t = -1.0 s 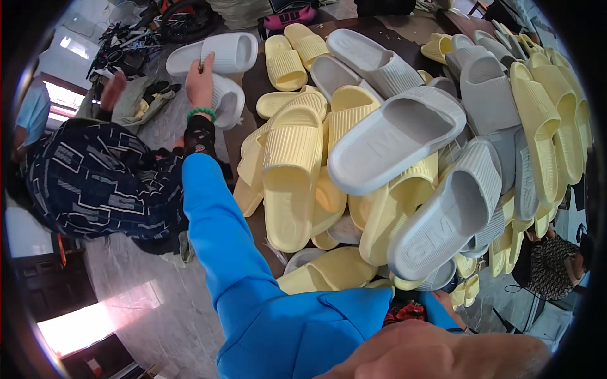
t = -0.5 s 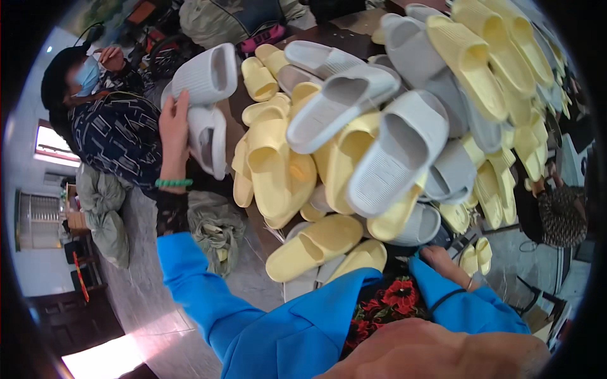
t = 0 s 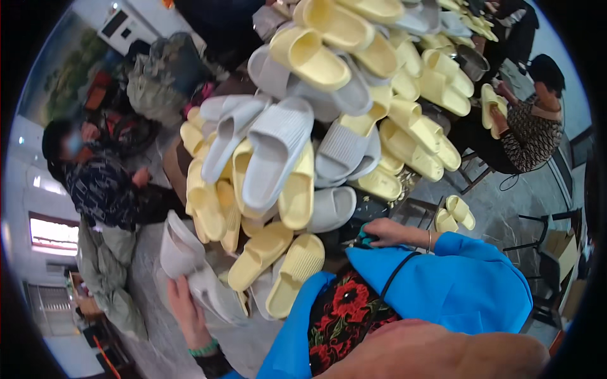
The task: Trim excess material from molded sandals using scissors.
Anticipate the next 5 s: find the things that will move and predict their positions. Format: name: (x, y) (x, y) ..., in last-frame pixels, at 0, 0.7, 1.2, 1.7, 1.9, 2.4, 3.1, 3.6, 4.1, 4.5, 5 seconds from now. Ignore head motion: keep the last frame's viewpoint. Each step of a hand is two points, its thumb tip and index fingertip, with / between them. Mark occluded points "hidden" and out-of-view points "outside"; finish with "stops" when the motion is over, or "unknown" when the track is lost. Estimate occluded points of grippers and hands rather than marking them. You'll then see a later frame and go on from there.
pair of gray ribbed sandals: (196, 268) (260, 264) (266, 258) (257, 263) (248, 267) (270, 266) (275, 267) (266, 264) (259, 269) (267, 266) (274, 276)
teal-handled scissors: (362, 237) (370, 5) (377, 4) (385, 3) (381, 15) (315, 221) (300, 215) (349, 140) (427, 30) (325, 220) (274, 242)
left hand: (178, 284)/(176, 272) (259, 268)/(243, 261) (260, 268)/(248, 255) (257, 263)/(244, 251) (245, 274)/(232, 262) (264, 274)/(247, 263) (279, 276)/(283, 260) (277, 275)/(268, 259) (270, 274)/(264, 257) (265, 273)/(267, 255) (284, 272)/(300, 261)
right hand: (369, 246)/(366, 235) outside outside/(352, 1) outside (375, 10)/(362, 15) (311, 241)/(310, 226) (302, 227)/(298, 214) (341, 132)/(336, 144) (430, 24)/(412, 33) (323, 238)/(324, 228) (290, 256)/(280, 242)

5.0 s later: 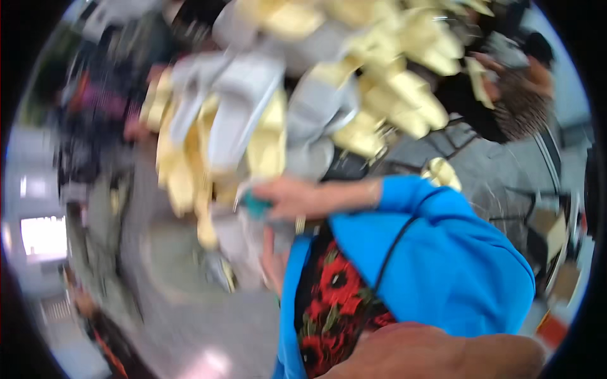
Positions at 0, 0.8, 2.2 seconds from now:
teal-handled scissors: (251, 201) (418, 95) (161, 95)
left hand: (264, 231)/(280, 219) (258, 229)/(274, 209) (264, 224)/(267, 211)
right hand: (269, 214)/(258, 200) (397, 51)/(357, 57) (164, 94)/(162, 83)

